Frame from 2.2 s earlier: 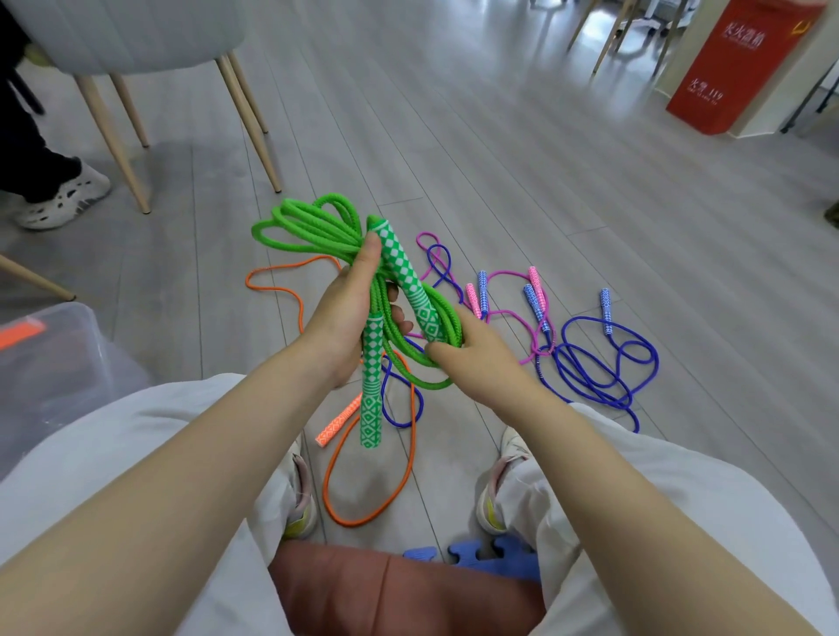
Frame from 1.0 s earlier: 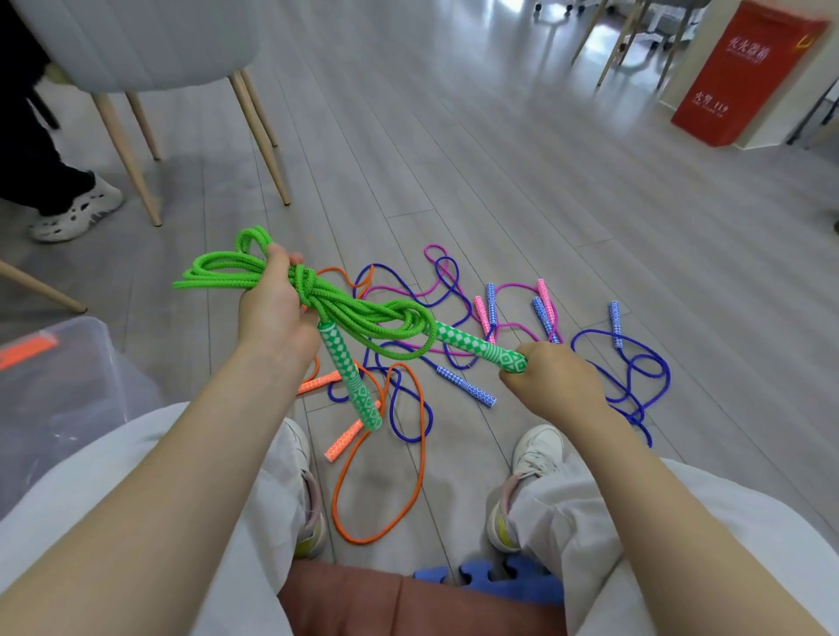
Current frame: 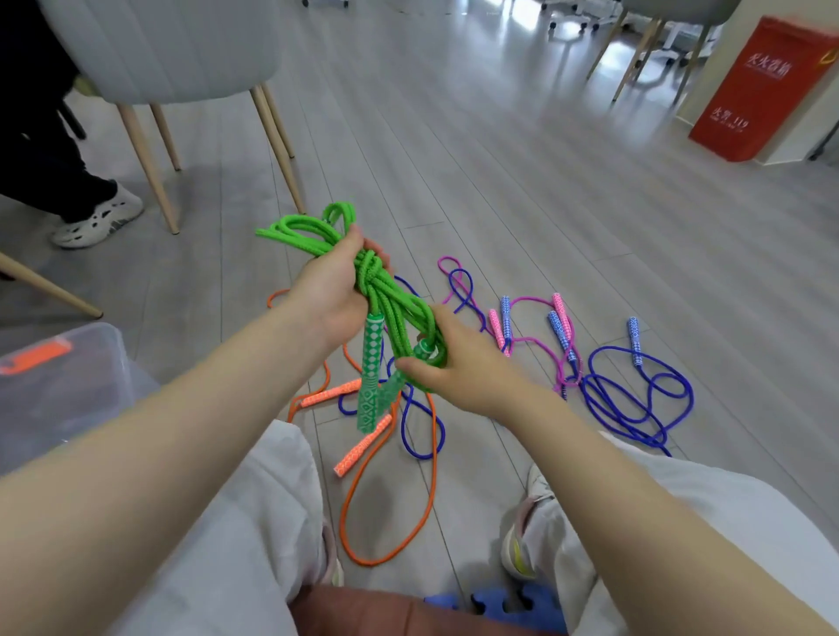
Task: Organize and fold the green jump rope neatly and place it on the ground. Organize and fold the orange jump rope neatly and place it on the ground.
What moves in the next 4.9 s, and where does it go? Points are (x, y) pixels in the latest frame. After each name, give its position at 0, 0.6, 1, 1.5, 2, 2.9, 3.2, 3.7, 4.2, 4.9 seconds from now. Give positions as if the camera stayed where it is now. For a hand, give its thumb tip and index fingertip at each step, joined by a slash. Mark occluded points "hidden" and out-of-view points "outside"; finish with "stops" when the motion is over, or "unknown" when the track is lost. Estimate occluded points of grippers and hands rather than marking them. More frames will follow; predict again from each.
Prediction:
green jump rope: (376, 283) (314, 271) (286, 324) (239, 370) (238, 360) (225, 365) stops
orange jump rope: (391, 413) (391, 413) (391, 413) (391, 413) (372, 394) (394, 371) (399, 352) (405, 364) (419, 351) (455, 326)
left hand: (362, 227)/(373, 248) (343, 285)/(339, 286) (299, 349)/(289, 332) (248, 389)/(228, 381) (258, 401)/(263, 374) (327, 321)/(339, 316) (392, 259)/(394, 286) (431, 271)/(444, 283) (453, 279)/(470, 294) (463, 306)/(488, 308)
right hand: (399, 357)/(406, 315) (332, 314)/(340, 301) (304, 350)/(315, 344) (358, 414)/(357, 407) (384, 435)/(375, 431) (424, 280)/(421, 288) (467, 229)/(458, 232) (451, 358)/(412, 344) (445, 356)/(437, 352) (490, 275)/(481, 281)

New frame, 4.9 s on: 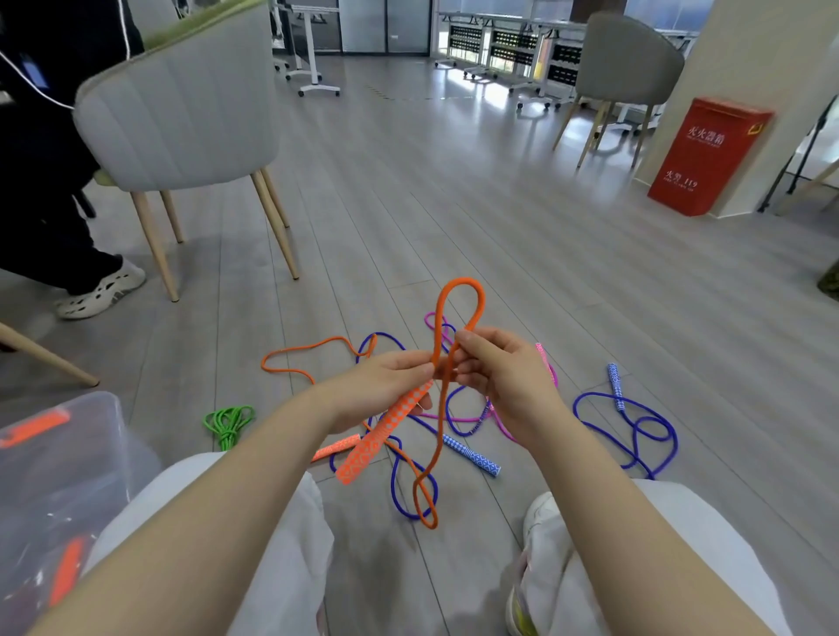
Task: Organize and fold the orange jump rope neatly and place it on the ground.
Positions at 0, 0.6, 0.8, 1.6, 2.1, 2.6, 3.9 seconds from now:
orange jump rope: (435, 380) (408, 363) (375, 340) (409, 382) (410, 392) (329, 340) (336, 343)
left hand: (436, 364)/(458, 364) (409, 325)/(425, 344) (365, 290)/(378, 297) (426, 353)/(442, 374) (432, 359)/(434, 382) (290, 291)/(302, 297) (315, 300)/(319, 304)
right hand: (458, 336)/(451, 341) (435, 371)/(404, 361) (438, 376)/(428, 388) (444, 355)/(442, 368) (449, 352)/(457, 369) (535, 331)/(533, 346) (476, 357)/(485, 377)

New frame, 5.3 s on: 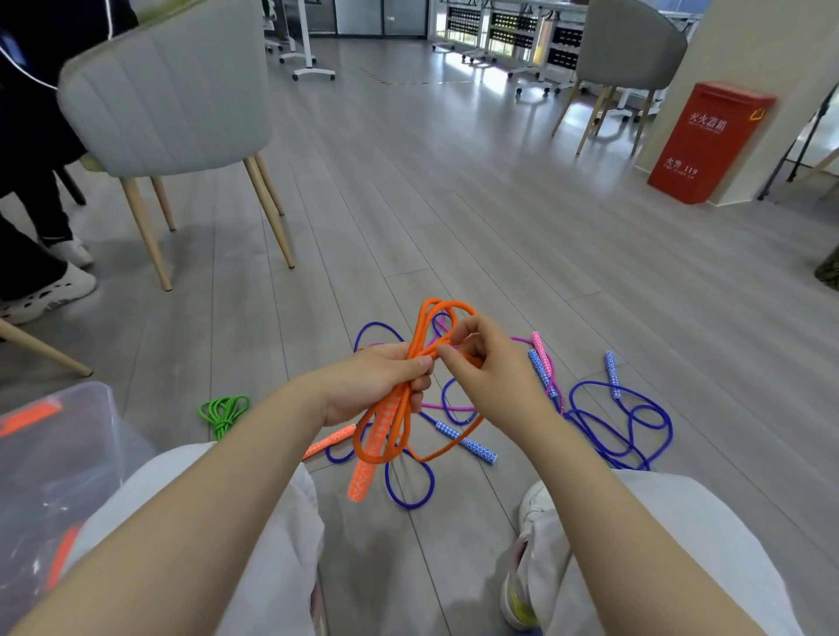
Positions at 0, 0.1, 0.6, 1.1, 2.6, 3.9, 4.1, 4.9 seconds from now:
orange jump rope: (406, 387) (402, 374) (315, 330) (382, 355) (332, 315) (413, 379) (411, 382) (356, 350)
left hand: (433, 359)/(437, 369) (425, 349)/(431, 359) (295, 283)/(303, 290) (388, 307)/(400, 321) (319, 281)/(327, 285) (443, 362)/(450, 361) (435, 355)/(441, 361) (359, 312)/(361, 315)
right hand: (440, 343)/(449, 342) (444, 340)/(457, 344) (512, 326)/(507, 331) (439, 345)/(438, 347) (468, 348)/(476, 370) (453, 335)/(449, 336) (450, 336)/(464, 330) (478, 334)/(462, 331)

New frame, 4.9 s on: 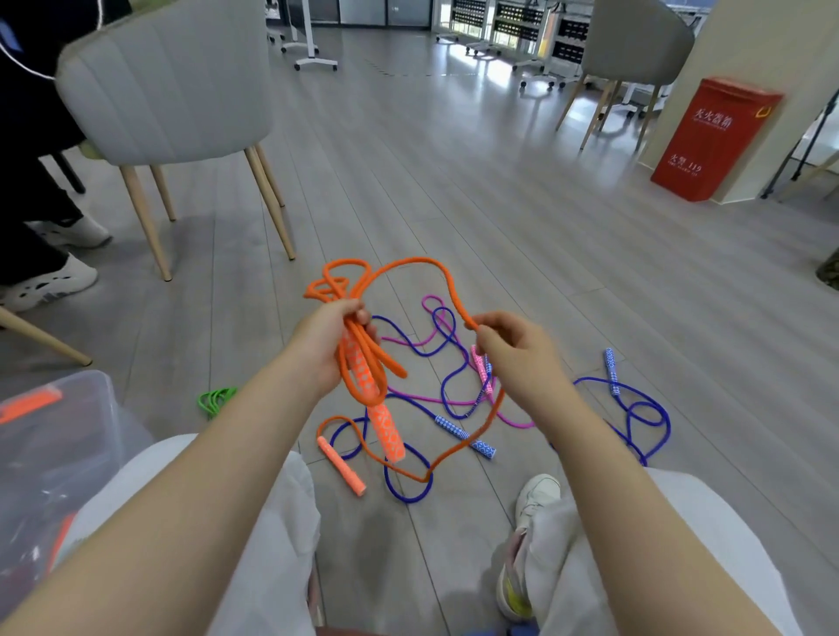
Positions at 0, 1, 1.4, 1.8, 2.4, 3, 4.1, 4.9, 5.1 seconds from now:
orange jump rope: (357, 341) (409, 360) (348, 311) (351, 316) (420, 368) (402, 351) (393, 332) (388, 346) (412, 368)
left hand: (360, 304)/(363, 306) (429, 332)/(439, 342) (343, 280)/(356, 290) (349, 287)/(357, 294) (433, 341)/(453, 361) (425, 324)/(429, 333) (403, 298)/(412, 303) (407, 334)/(407, 340) (438, 367)/(444, 363)
right hand: (480, 327)/(464, 324) (431, 345)/(441, 347) (485, 326)/(484, 343) (493, 324)/(481, 327) (431, 346)/(435, 339) (450, 361)/(446, 360) (436, 392)/(421, 374) (469, 346)/(468, 337) (491, 318)/(489, 310)

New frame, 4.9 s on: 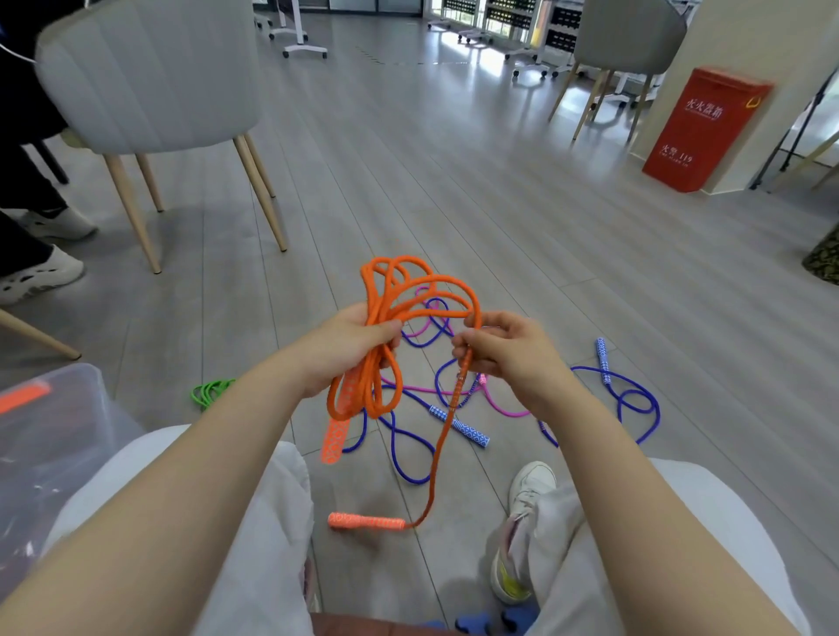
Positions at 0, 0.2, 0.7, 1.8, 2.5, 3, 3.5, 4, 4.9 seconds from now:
orange jump rope: (381, 334) (405, 356) (425, 361) (419, 362) (402, 323) (320, 275) (322, 285) (364, 311) (414, 393)
left hand: (400, 322)/(401, 329) (432, 355)/(438, 351) (449, 357)/(456, 354) (444, 362)/(447, 358) (415, 304)/(420, 298) (327, 254)/(332, 256) (335, 270)/(334, 266) (369, 316)/(359, 306) (415, 408)/(433, 388)
right hand: (463, 334)/(462, 325) (485, 306)/(482, 298) (485, 298)/(485, 289) (486, 308)/(484, 305) (428, 378)/(405, 370) (460, 370)/(457, 390) (477, 357)/(476, 364) (455, 347)/(447, 350) (490, 298)/(482, 299)

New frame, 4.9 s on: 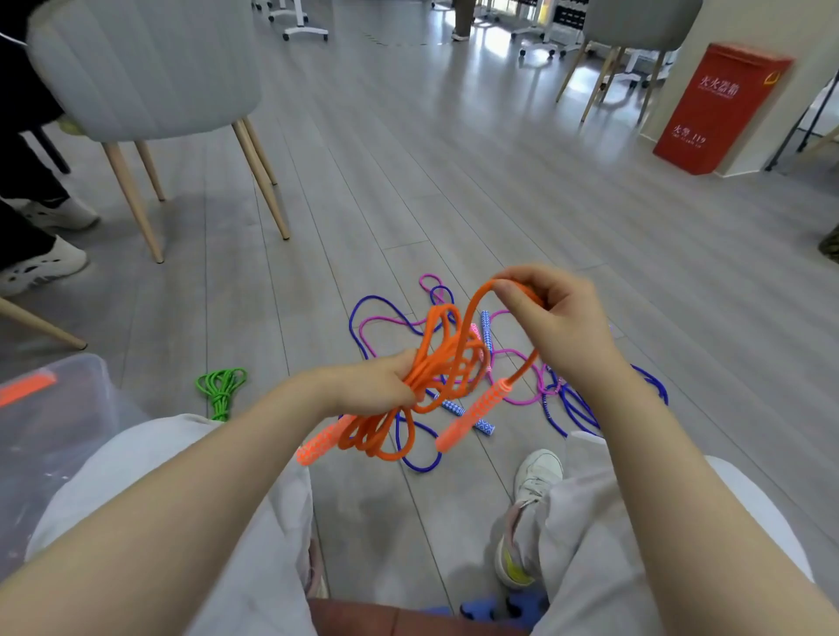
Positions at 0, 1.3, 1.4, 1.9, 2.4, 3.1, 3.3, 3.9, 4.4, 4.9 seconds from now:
orange jump rope: (417, 383) (377, 333) (393, 354) (453, 357) (361, 297) (444, 382) (411, 321) (406, 323) (413, 320) (422, 326)
left hand: (418, 398)/(437, 378) (370, 339)/(368, 324) (389, 356)/(393, 349) (454, 374)/(436, 354) (366, 305)/(347, 297) (450, 396)/(445, 379) (438, 337)/(415, 316) (403, 332)/(399, 323) (413, 338)/(418, 318) (420, 335)/(433, 341)
right hand: (495, 284)/(487, 286) (391, 370)/(418, 386) (399, 358)/(419, 371) (435, 338)/(441, 348) (386, 352)/(387, 374) (435, 338)/(447, 341) (441, 330)/(431, 337) (401, 347)/(399, 355) (411, 317)/(424, 354) (426, 318)/(428, 355)

